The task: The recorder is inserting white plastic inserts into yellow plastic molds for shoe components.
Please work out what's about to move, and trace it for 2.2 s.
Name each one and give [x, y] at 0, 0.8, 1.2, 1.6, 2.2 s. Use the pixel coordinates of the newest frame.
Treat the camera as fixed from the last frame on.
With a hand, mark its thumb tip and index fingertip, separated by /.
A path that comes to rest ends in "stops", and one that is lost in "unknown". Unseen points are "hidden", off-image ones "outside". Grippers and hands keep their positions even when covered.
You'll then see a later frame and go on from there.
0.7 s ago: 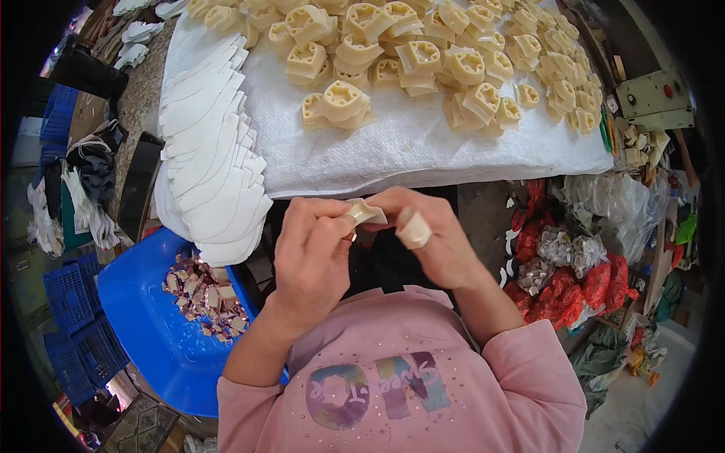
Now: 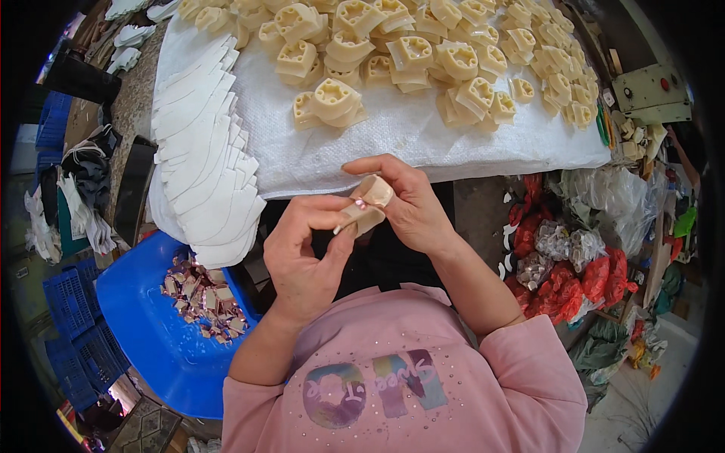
yellow plastic heel mold with shiny pink covering: [365, 217] [370, 223] [375, 223] [369, 238] [403, 258]
left hand: [354, 228]/[344, 220] [364, 223]/[357, 214] [371, 249]/[375, 244] [363, 232]/[365, 183] [399, 259]/[384, 189]
right hand: [354, 194]/[343, 175] [372, 210]/[378, 204] [384, 233]/[372, 192] [374, 255]/[374, 217] [387, 241]/[376, 236]

